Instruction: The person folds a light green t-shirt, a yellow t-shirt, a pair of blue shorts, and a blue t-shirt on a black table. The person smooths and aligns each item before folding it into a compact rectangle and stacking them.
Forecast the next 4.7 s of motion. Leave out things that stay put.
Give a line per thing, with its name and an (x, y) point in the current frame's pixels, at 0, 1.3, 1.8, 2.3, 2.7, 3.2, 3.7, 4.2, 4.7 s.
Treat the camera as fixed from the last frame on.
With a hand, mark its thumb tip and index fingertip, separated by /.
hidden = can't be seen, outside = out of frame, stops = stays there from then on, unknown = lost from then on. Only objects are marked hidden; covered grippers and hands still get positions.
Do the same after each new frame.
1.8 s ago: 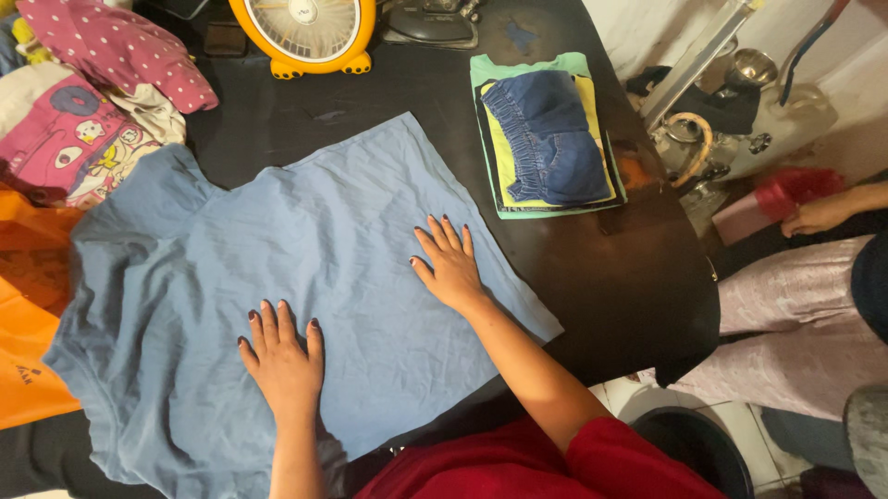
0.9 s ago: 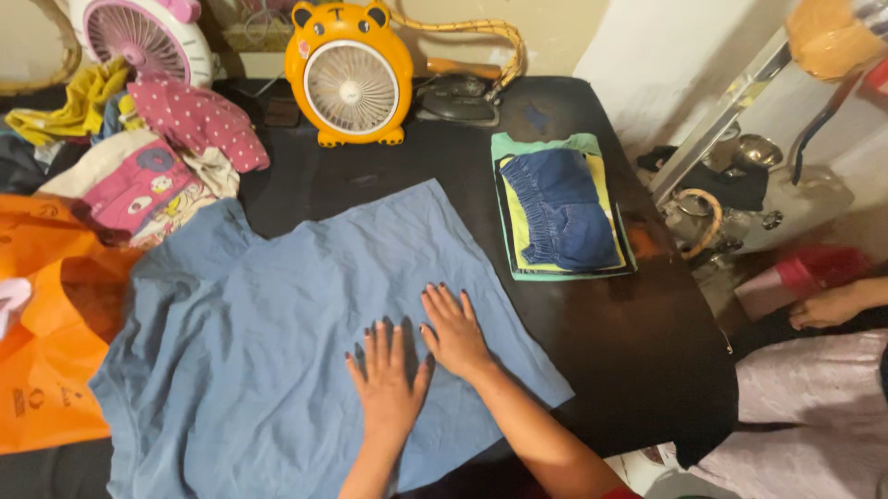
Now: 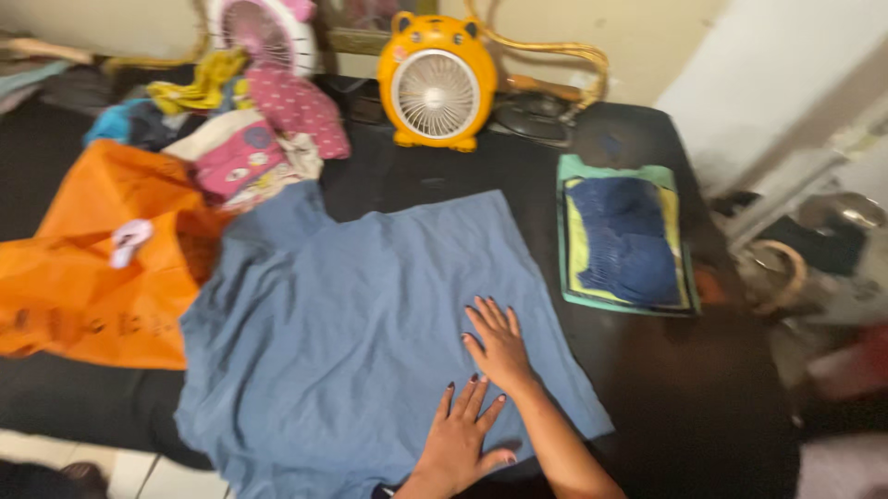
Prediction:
blue t-shirt: (377, 340) (393, 333) (390, 337) (385, 335) (399, 330) (383, 326) (384, 327) (394, 313) (393, 317)
orange tote bag: (111, 263) (93, 259) stops
left hand: (510, 458)/(491, 392) (160, 312)/(113, 294) (266, 307)/(242, 280) (290, 272)/(252, 255) (286, 254)/(245, 239) (277, 256)/(247, 241) (273, 245)/(250, 234) (267, 198)/(256, 193) (313, 274)/(279, 243)
right hand: (467, 338)/(470, 309) (473, 330)/(476, 305) (458, 316)/(462, 282) (460, 208)/(481, 186) (467, 201)/(485, 182) (497, 179)/(504, 176) (502, 180)/(510, 180) stops

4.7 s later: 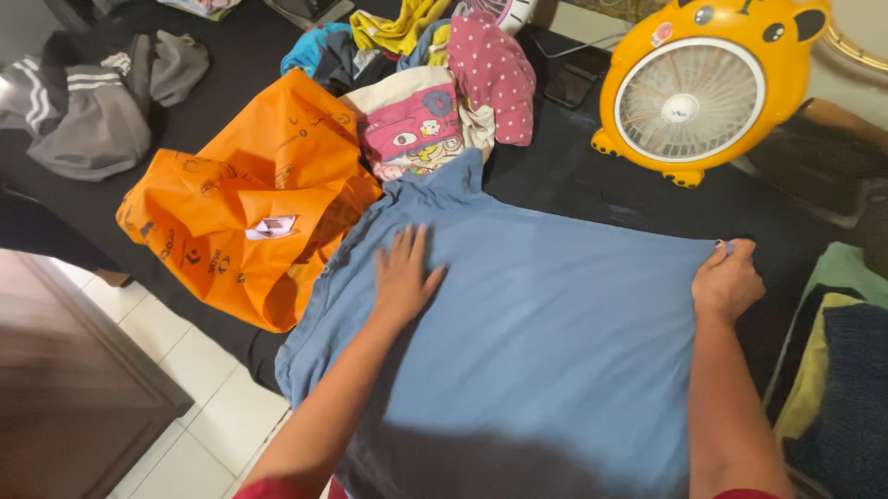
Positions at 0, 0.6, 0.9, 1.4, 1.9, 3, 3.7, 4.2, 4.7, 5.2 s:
blue t-shirt: (506, 347) (519, 350) (507, 338) (500, 349) (485, 346) (509, 355) (517, 355) (513, 358) (504, 355) (493, 351)
orange tote bag: (257, 205) (257, 205) (257, 205) (257, 205) (257, 205) (257, 205) (257, 205) (221, 196) (286, 243) (286, 243)
left hand: (441, 272)/(419, 227) (373, 318)/(343, 285) (376, 314)/(344, 281) (372, 314)/(345, 282) outside/(528, 472) outside (341, 296)/(323, 256) (277, 270)/(263, 268) (418, 328)/(392, 290) (497, 389)/(489, 349)
right hand: (722, 240)/(735, 243) (713, 228)/(743, 221) (639, 273)/(681, 234) (610, 339)/(636, 311) outside/(719, 490) (644, 475)/(685, 447) (618, 444)/(646, 414) (617, 446)/(646, 414) (562, 384)/(590, 351) (489, 390)/(510, 352)

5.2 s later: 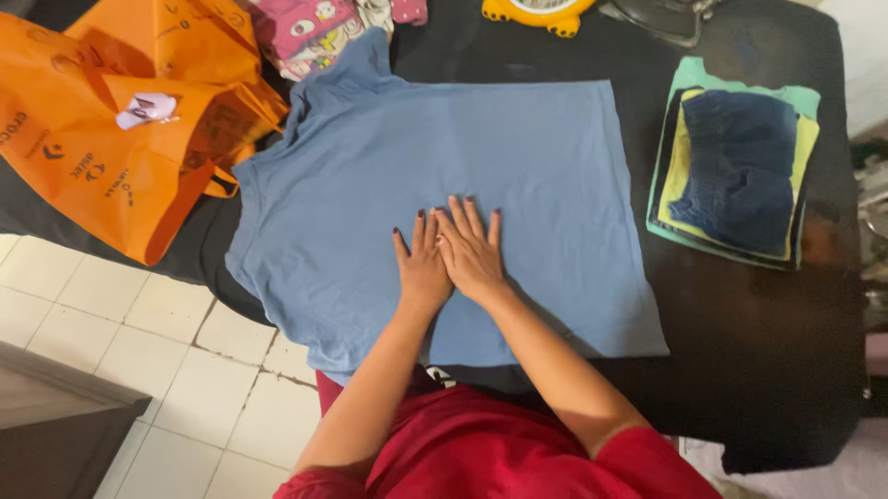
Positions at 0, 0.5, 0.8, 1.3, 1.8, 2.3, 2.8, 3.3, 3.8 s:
blue t-shirt: (437, 222) (434, 219) (424, 216) (413, 210) (425, 217) (424, 216) (426, 223) (417, 227) (456, 233)
left hand: (447, 244)/(433, 211) (340, 233)/(301, 213) (433, 256)/(408, 223) (402, 259)/(370, 230) (402, 258)/(370, 228) (492, 281)/(470, 241) (415, 214)/(385, 182) (397, 170)/(365, 140) (393, 148)/(361, 121)
right hand: (441, 241)/(451, 205) (564, 211)/(596, 187) (483, 263)/(495, 225) (654, 314)/(666, 328) (664, 310)/(672, 313) (527, 265)/(550, 228) (552, 218)/(575, 190) (531, 150)/(570, 125) (542, 126)/(575, 102)

